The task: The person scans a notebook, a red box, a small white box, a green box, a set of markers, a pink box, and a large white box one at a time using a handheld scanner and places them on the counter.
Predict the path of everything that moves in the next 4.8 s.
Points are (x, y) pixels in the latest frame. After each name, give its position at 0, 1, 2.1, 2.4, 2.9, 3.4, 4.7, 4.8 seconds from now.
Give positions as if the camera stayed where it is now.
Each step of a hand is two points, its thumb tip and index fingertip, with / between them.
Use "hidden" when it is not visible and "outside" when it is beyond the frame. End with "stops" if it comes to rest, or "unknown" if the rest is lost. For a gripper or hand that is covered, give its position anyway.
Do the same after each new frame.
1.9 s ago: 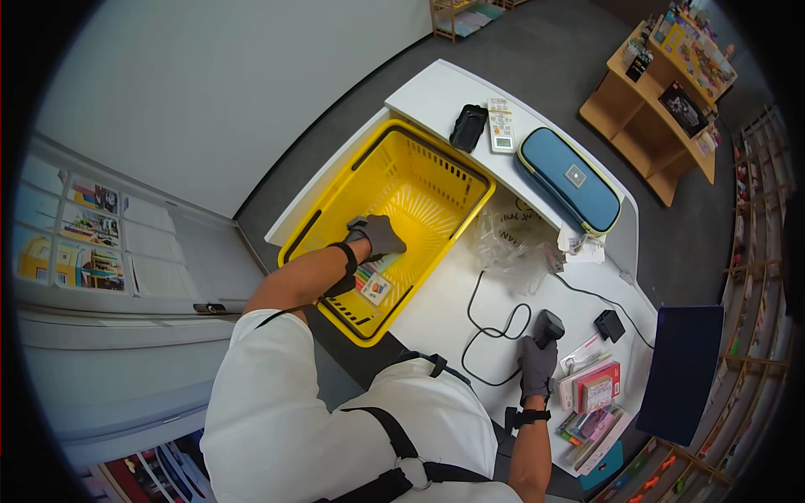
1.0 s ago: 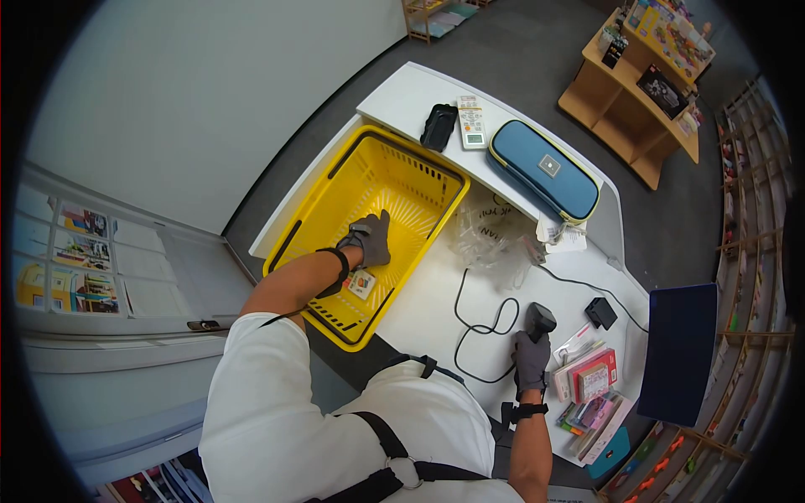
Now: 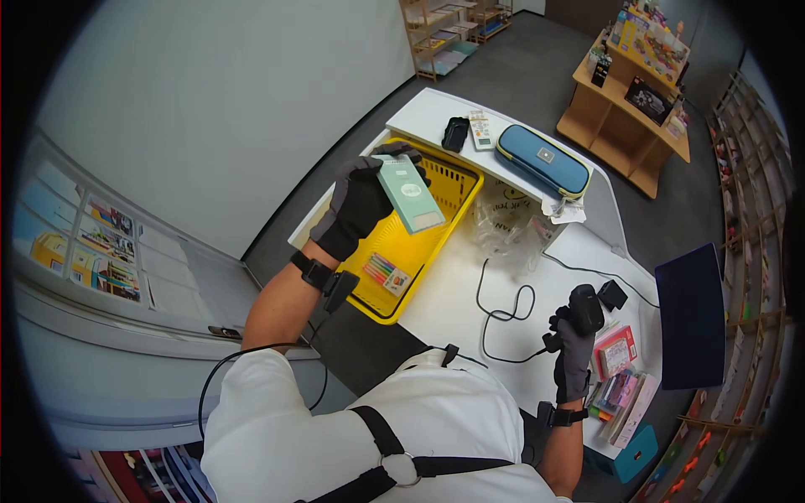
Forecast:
black handheld barcode scanner: (584, 309) (576, 332) (567, 329) (569, 331) (571, 328) (555, 316) (555, 309) (555, 309)
mint green box: (410, 194) (508, 254) (529, 251) (525, 249) (524, 256) (521, 264) (521, 290) (526, 298)
left hand: (380, 162)/(407, 145) (503, 200)/(548, 203) (510, 239)/(519, 208) (512, 246)/(520, 212) (513, 253)/(521, 221) (510, 261)/(523, 231) (507, 271)/(519, 247) (517, 277)/(529, 255)
right hand: (560, 321)/(566, 307) (550, 354)/(567, 326) (545, 345)/(590, 298) (552, 342)/(566, 328) (551, 336)/(565, 325) (541, 329)/(554, 325) (560, 322)/(586, 318) (569, 324)/(592, 314)

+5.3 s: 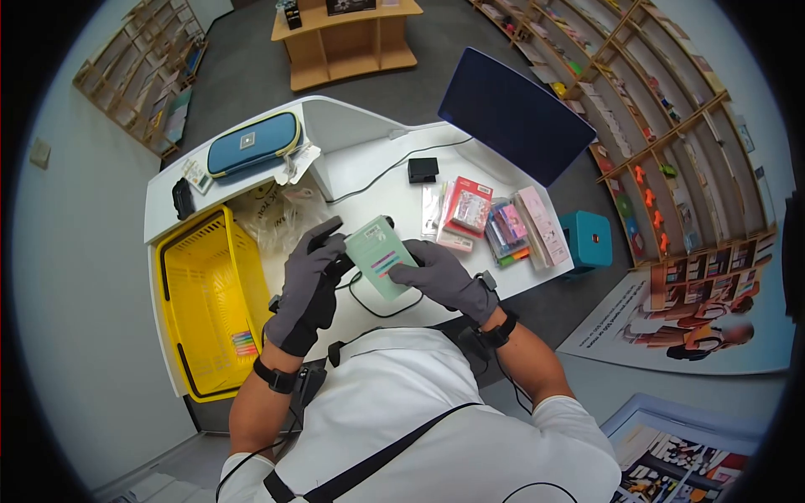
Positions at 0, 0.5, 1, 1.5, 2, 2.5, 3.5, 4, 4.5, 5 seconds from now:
black handheld barcode scanner: (383, 230) (383, 230) (383, 230) (383, 230) (383, 230) (383, 230) (383, 232) (386, 236) (411, 223) (406, 239)
mint green box: (381, 258) (509, 225) (485, 261) (471, 267) stops
pack of colored markers: (245, 342) (245, 342) (245, 342) (245, 342) (245, 342) (266, 341) (217, 319) (194, 333) (289, 300) (296, 264)
left hand: (332, 244)/(337, 222) (281, 264)/(293, 247) (268, 276)/(284, 262) (198, 296)/(211, 279) (238, 340)/(228, 321) (259, 338)/(263, 313) (221, 317)/(202, 285) (176, 341)/(164, 282) (256, 289)/(297, 250) (292, 266)/(285, 217)
right hand: (395, 270)/(390, 255) (517, 226)/(514, 222) (485, 266)/(493, 260) (487, 269)/(494, 258) (434, 265)/(435, 248) (405, 284)/(410, 265) (381, 262)/(395, 237) (382, 250)/(389, 243) (402, 263)/(388, 242) (389, 297)/(380, 273)

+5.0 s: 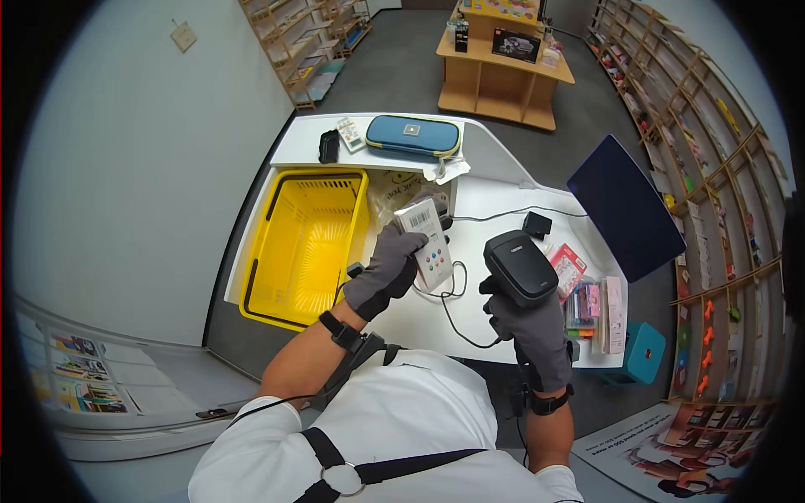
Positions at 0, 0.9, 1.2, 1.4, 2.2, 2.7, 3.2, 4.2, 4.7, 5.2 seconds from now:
black handheld barcode scanner: (519, 267) (499, 304) (488, 301) (498, 298) (536, 316) (542, 324) (542, 321) (477, 228) (383, 231) (374, 253)
pack of colored markers: (425, 244) (399, 258) (412, 263) (418, 262) (482, 299) (500, 293) (513, 292) (507, 281) (502, 272) (510, 283)
left hand: (423, 243)/(432, 203) (376, 218)/(400, 198) (391, 221)/(417, 203) (399, 222)/(424, 207) (504, 273)/(486, 276) (528, 277)/(496, 261) (525, 268)/(502, 259) (477, 248)/(481, 239) (399, 241)/(411, 226) (393, 267)/(396, 247)
right hand: (493, 301)/(494, 280) (462, 331)/(467, 301) (460, 328)/(469, 300) (469, 323)/(478, 299) (517, 331)/(515, 323) (527, 336)/(523, 329) (528, 333)/(523, 329) (478, 252)/(476, 236) (434, 288)/(440, 247) (494, 303)/(525, 283)

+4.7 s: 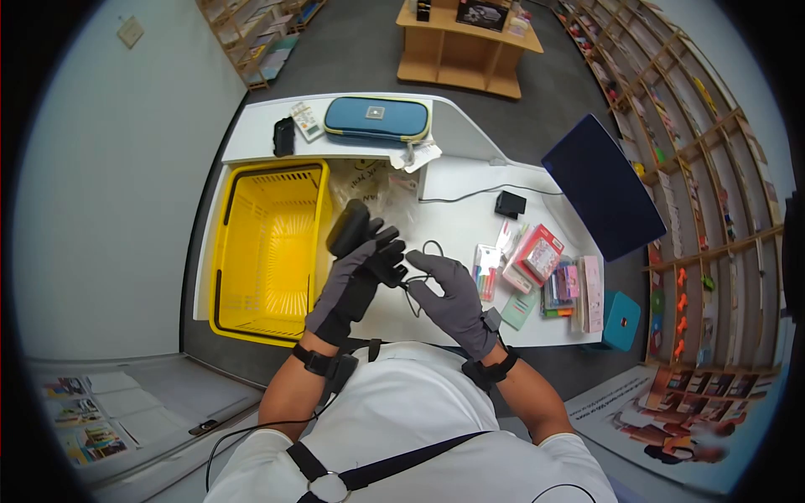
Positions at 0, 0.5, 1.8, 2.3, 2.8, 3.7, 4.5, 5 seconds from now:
black handheld barcode scanner: (351, 230) (345, 255) (362, 256) (364, 249) (361, 240) (365, 245) (381, 261) (377, 259)
pack of colored markers: (485, 273) (487, 270) (445, 267) (426, 247) (451, 261) (446, 219) (461, 213) (464, 211)
left hand: (370, 245)/(382, 225) (367, 273)/(367, 248) (380, 284)/(387, 261) (379, 287)/(388, 264) (377, 267)/(396, 252) (383, 275)/(386, 258) (387, 288)/(386, 263) (384, 283)/(380, 258)
right hand: (413, 294)/(416, 249) (471, 291)/(503, 268) (475, 252)/(471, 234) (453, 233)/(447, 211) (467, 235)/(457, 209) (452, 217)/(445, 208) (465, 210)/(466, 196) (467, 210)/(467, 197)

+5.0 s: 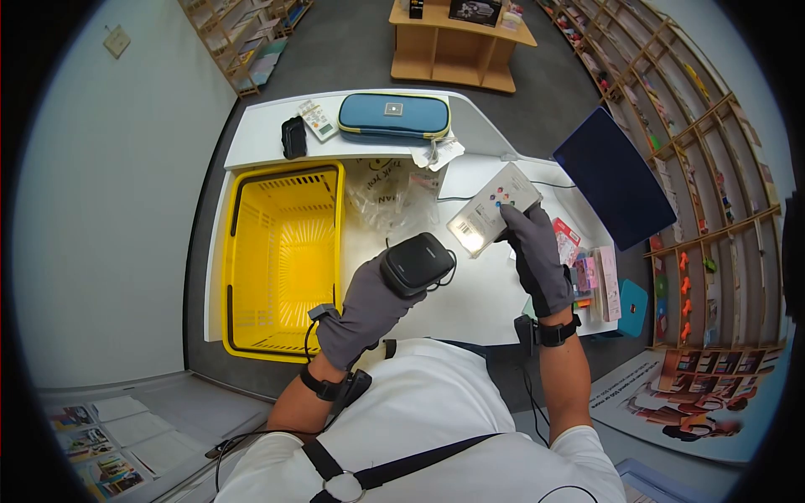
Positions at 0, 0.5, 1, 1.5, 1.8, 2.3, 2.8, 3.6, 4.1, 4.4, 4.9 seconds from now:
black handheld barcode scanner: (416, 264) (417, 265) (429, 288) (434, 327) (425, 328) (413, 308) (388, 257) (397, 256) (420, 270) (425, 279) (427, 281)
pack of colored markers: (494, 209) (493, 211) (492, 196) (362, 224) (339, 221) (303, 264) stops
small white box with pink patterned face: (565, 246) (565, 246) (565, 246) (565, 246) (565, 246) (565, 246) (564, 250) (562, 255) (532, 253) (508, 249) (497, 251)
left hand: (426, 288)/(419, 262) (425, 293)/(419, 259) (421, 314)/(427, 282) (413, 336)/(414, 318) (402, 340)/(406, 322) (404, 336)/(405, 310) (411, 293)/(407, 288) (420, 286)/(418, 266) (431, 298)/(421, 294) (436, 308)/(423, 299) (431, 312)/(424, 298)
right hand: (505, 208)/(501, 194) (504, 208)/(498, 196) (510, 192)/(492, 188) (363, 205)/(352, 212) (335, 201)/(328, 214) (376, 192)/(359, 192) (530, 236)/(558, 207) (542, 266)/(564, 231) (555, 250)/(517, 228) (546, 232)/(491, 215) (527, 233)/(482, 218)

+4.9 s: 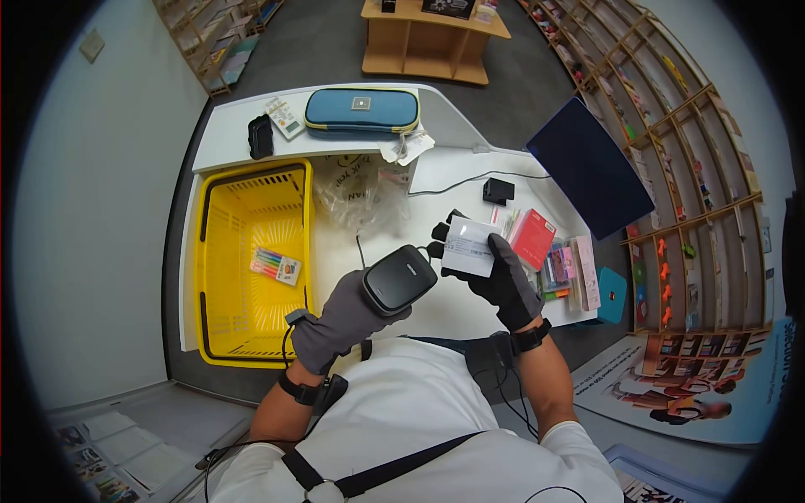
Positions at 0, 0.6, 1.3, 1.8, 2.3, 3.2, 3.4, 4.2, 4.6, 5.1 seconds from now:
black handheld barcode scanner: (399, 279) (395, 278) (393, 278) (391, 278) (395, 280) (390, 277) (380, 275) (362, 289) (351, 274) (377, 257)
small white box with pink patterned face: (470, 246) (478, 241) (465, 245) (443, 240) (452, 229) (450, 220) (437, 216) (289, 252) (267, 231) (267, 231)
left hand: (405, 311)/(396, 297) (409, 306)/(393, 300) (401, 310)/(395, 291) (401, 307)/(387, 300) (401, 311)/(395, 287) (401, 304)/(387, 301) (395, 302)/(382, 297) (378, 328)/(370, 294) (377, 306)/(371, 280) (400, 291)/(399, 274)
right hand: (501, 226)/(454, 212) (485, 226)/(454, 213) (474, 227)/(433, 216) (465, 230)/(443, 225) (463, 231)/(471, 205) (458, 227)/(471, 196) (448, 219)/(450, 195) (305, 222)/(285, 225) (383, 209)/(366, 205) (534, 232)/(555, 223)

